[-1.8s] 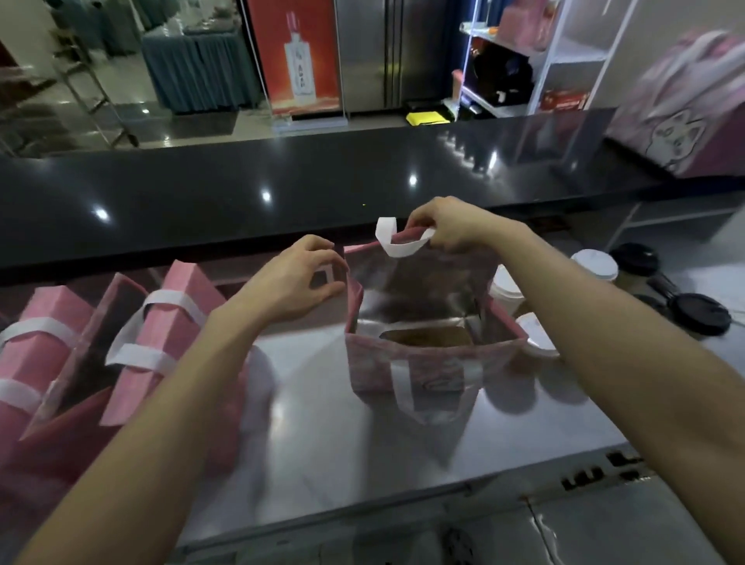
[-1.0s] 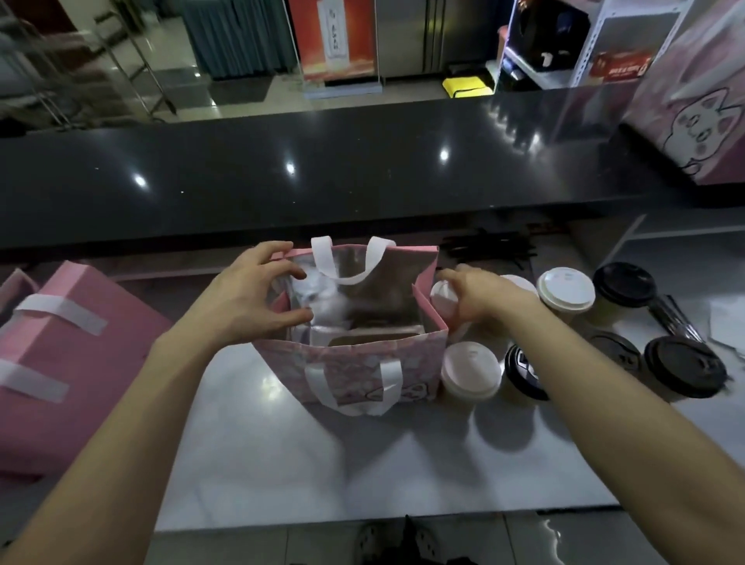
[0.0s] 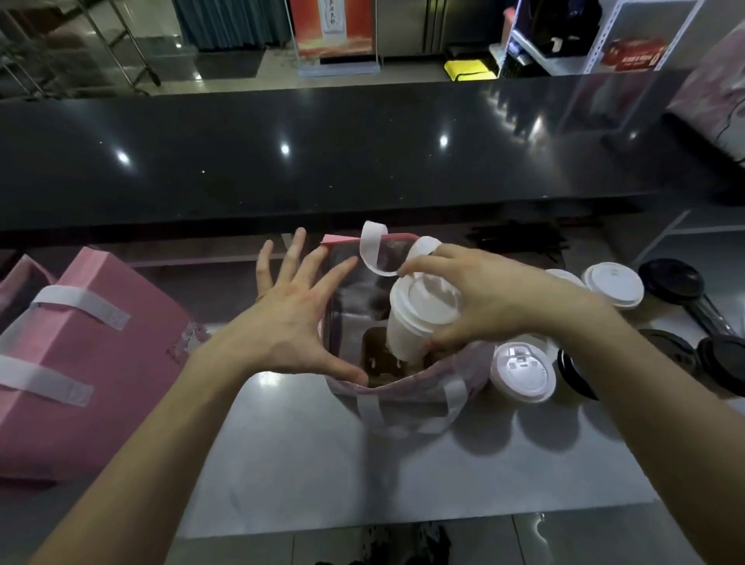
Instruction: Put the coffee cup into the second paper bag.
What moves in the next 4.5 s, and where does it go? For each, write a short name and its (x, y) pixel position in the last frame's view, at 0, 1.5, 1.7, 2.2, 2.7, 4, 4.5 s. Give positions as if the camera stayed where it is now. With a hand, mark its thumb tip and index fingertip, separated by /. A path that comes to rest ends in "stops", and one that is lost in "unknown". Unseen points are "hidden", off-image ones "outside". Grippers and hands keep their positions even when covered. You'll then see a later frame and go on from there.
pink cat-print bag with white handles: (402, 344) (408, 330) (403, 324) (379, 322) (395, 328) (410, 326) (409, 320)
white paper cup with white lid: (419, 315) (370, 325) (376, 320) stops
brown paper cup with white lid: (520, 375) (520, 375) (520, 375) (508, 369) (476, 241) (425, 324) (428, 323)
left hand: (369, 374)/(353, 253) (376, 330)/(357, 251) (382, 277)/(376, 250) (458, 290)/(456, 280) (384, 345)/(392, 235) (407, 355)/(396, 224) (408, 332)/(405, 236)
right hand: (422, 343)/(396, 273) (377, 337)/(361, 289) (452, 255)/(430, 264) (512, 384)/(517, 343) (466, 221)/(479, 178) (433, 334)/(404, 278) (425, 328)/(413, 280)

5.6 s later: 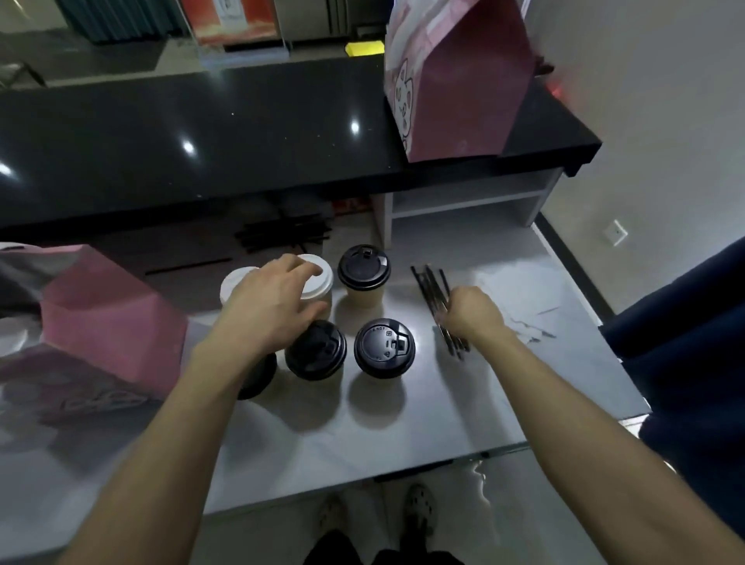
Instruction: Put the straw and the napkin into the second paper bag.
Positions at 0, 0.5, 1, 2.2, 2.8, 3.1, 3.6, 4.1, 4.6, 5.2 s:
wrapped black straws: (440, 305) (446, 285) (409, 266) (455, 253) (489, 239) (455, 237) (481, 239) (478, 218) (487, 250) (325, 225)
white paper napkins: (518, 291) (518, 291) (518, 291) (490, 297) (500, 264) (469, 263) (480, 280) (478, 280) (479, 232) (313, 207)
left hand: (326, 298)/(319, 263) (398, 268)/(397, 268) (410, 265)/(411, 268) (456, 252)/(469, 262) (507, 252)/(501, 249) (475, 249)/(469, 250) (497, 262)/(492, 256) (504, 230)/(481, 222) (490, 252)/(474, 252) (237, 232)/(237, 226)
right hand: (447, 319)/(456, 320) (457, 304)/(455, 307) (455, 293)/(463, 303) (507, 310)/(514, 305) (535, 248)/(528, 254) (508, 307)/(506, 305) (522, 244)/(516, 250) (507, 266)/(507, 268) (503, 229)/(501, 245) (315, 209)/(317, 206)

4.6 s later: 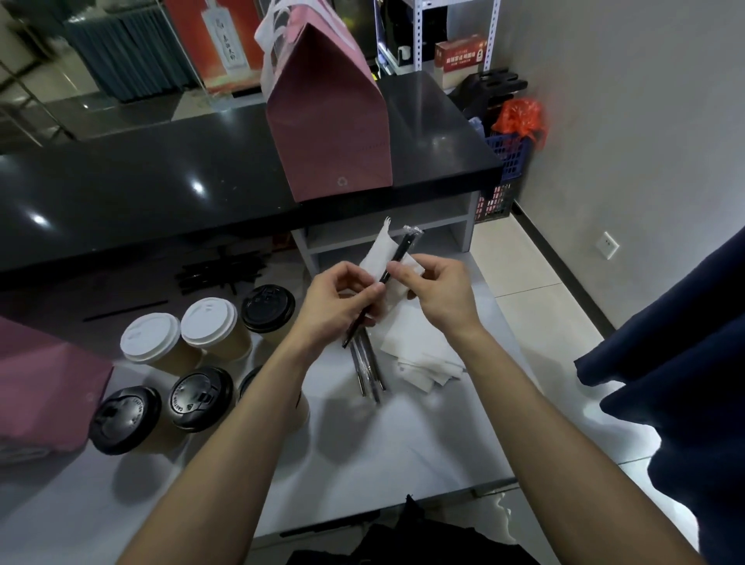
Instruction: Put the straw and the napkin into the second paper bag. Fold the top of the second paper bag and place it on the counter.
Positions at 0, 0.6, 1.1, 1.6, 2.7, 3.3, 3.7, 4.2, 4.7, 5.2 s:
pink cat-print bag with white handles: (44, 390) (44, 390) outside (12, 399) (7, 390) (16, 388) (7, 392) outside outside outside
wrapped black straws: (382, 285) (176, 275) outside outside hidden hidden hidden hidden hidden hidden
white paper napkins: (387, 266) (158, 257) outside outside hidden hidden hidden hidden hidden hidden
left hand: (381, 288)/(369, 289) (87, 288)/(86, 282) outside outside outside outside outside outside outside outside
right hand: (389, 264)/(397, 280) (160, 261)/(168, 257) outside outside outside outside/(17, 330) outside (1, 356)/outside (7, 352)/outside (23, 352)/outside

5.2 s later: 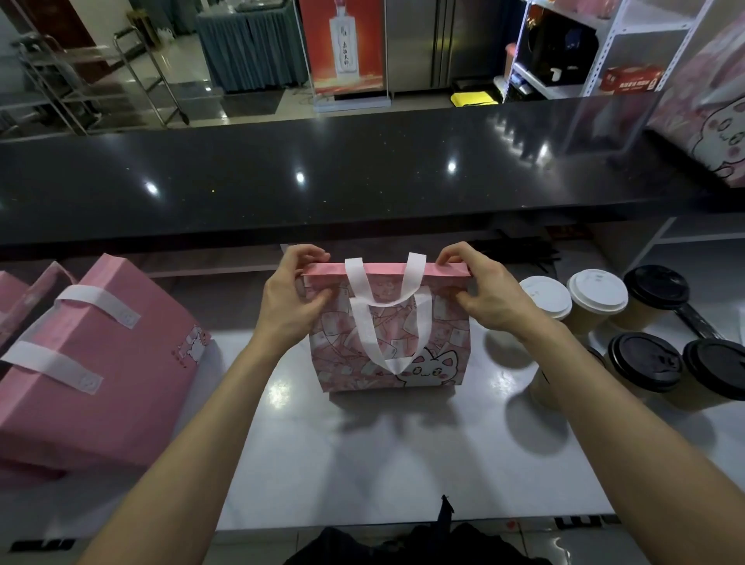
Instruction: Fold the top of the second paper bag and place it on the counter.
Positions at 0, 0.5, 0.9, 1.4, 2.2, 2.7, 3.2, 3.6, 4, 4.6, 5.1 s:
pink cat-print bag with white handles: (390, 328) (388, 326) (389, 324) (392, 326) (393, 332) (394, 332) (391, 334) (389, 336) (385, 344) (376, 347) (373, 353)
left hand: (335, 290)/(324, 258) (315, 279)/(318, 270) (306, 273)/(313, 268) (330, 286)/(322, 278) (328, 287)/(323, 280) (389, 295)/(381, 276) (358, 278)/(352, 262) (322, 288)/(325, 279) (334, 267)/(327, 252) (355, 409)/(341, 408) (337, 432)/(308, 405)
right hand: (448, 292)/(440, 262) (452, 289)/(440, 261) (457, 284)/(442, 260) (447, 290)/(444, 265) (450, 282)/(455, 284) (395, 298)/(406, 284) (428, 249)/(423, 244) (451, 295)/(457, 288) (419, 318)/(463, 336) (432, 389)/(444, 386) (422, 443)/(444, 381)

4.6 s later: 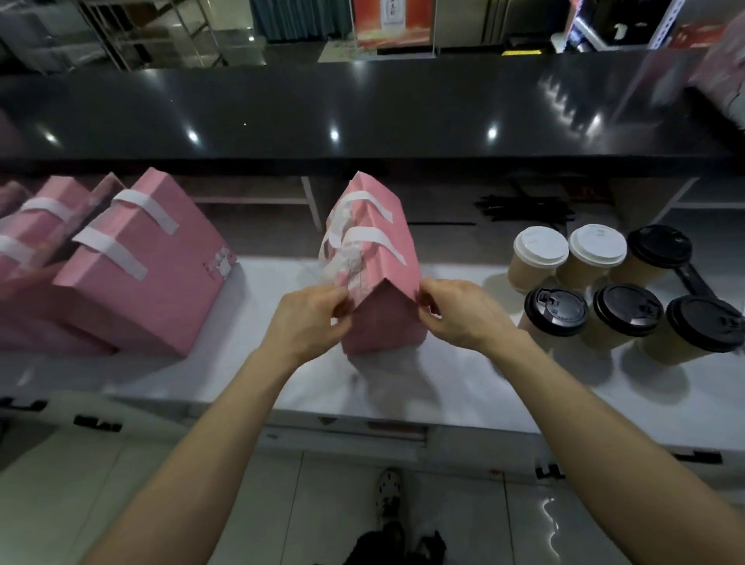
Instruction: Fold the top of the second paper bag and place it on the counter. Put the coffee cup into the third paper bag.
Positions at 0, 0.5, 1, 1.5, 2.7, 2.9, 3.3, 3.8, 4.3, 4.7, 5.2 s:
pink cat-print bag with white handles: (375, 268) (373, 275) (375, 268) (453, 146) (675, 70) (690, 66) (696, 65) (686, 56) stops
pink cat-print bag with white handles: (140, 268) (140, 268) (140, 268) (140, 268) (140, 268) (140, 268) (140, 268) (140, 268) (140, 268) (140, 268) (159, 278)
left hand: (351, 317)/(338, 314) (335, 337)/(312, 312) (363, 356)/(344, 269) (424, 263)/(406, 144) (703, 127)/(645, 50) (720, 121)/(660, 48) (725, 115)/(663, 47) (646, 151)/(620, 107) (398, 257)/(379, 225) (246, 271)/(245, 242) (53, 218)/(59, 205)
right hand: (420, 309)/(431, 307) (405, 353)/(435, 309) (375, 348)/(420, 272) (440, 261)/(519, 162) (680, 228)/(684, 205) (683, 230)/(687, 210) (690, 225)/(693, 206) (661, 213)/(661, 188) (475, 241)/(473, 208) (312, 280)/(328, 249) (110, 209)/(162, 200)

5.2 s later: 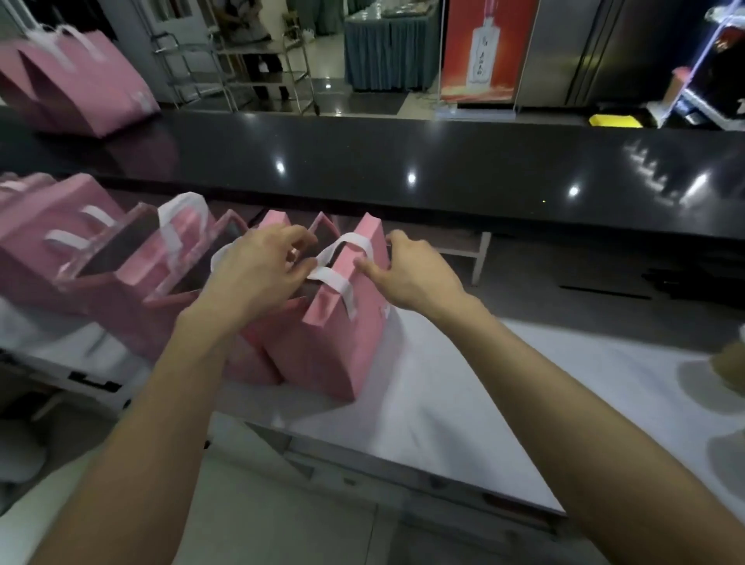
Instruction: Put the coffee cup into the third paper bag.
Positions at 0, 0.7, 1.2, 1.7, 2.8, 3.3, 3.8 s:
pink cat-print bag with white handles: (332, 315) (405, 316) (617, 360) (614, 350) (607, 341) (617, 341) (618, 341)
brown paper cup with white lid: (731, 370) (731, 370) (731, 370) (731, 370) outside (636, 312) (588, 323)
left hand: (316, 259)/(317, 246) (342, 241)/(345, 230) (518, 267)/(529, 256) (641, 280)/(636, 267) (632, 328)/(660, 221) (626, 349)/(640, 222) (618, 349)/(633, 219)
right hand: (358, 255)/(389, 248) (436, 265)/(443, 263) (650, 276)/(622, 275) (688, 240)/(675, 234) outside (641, 330)/(619, 287) (598, 347)/(572, 302)

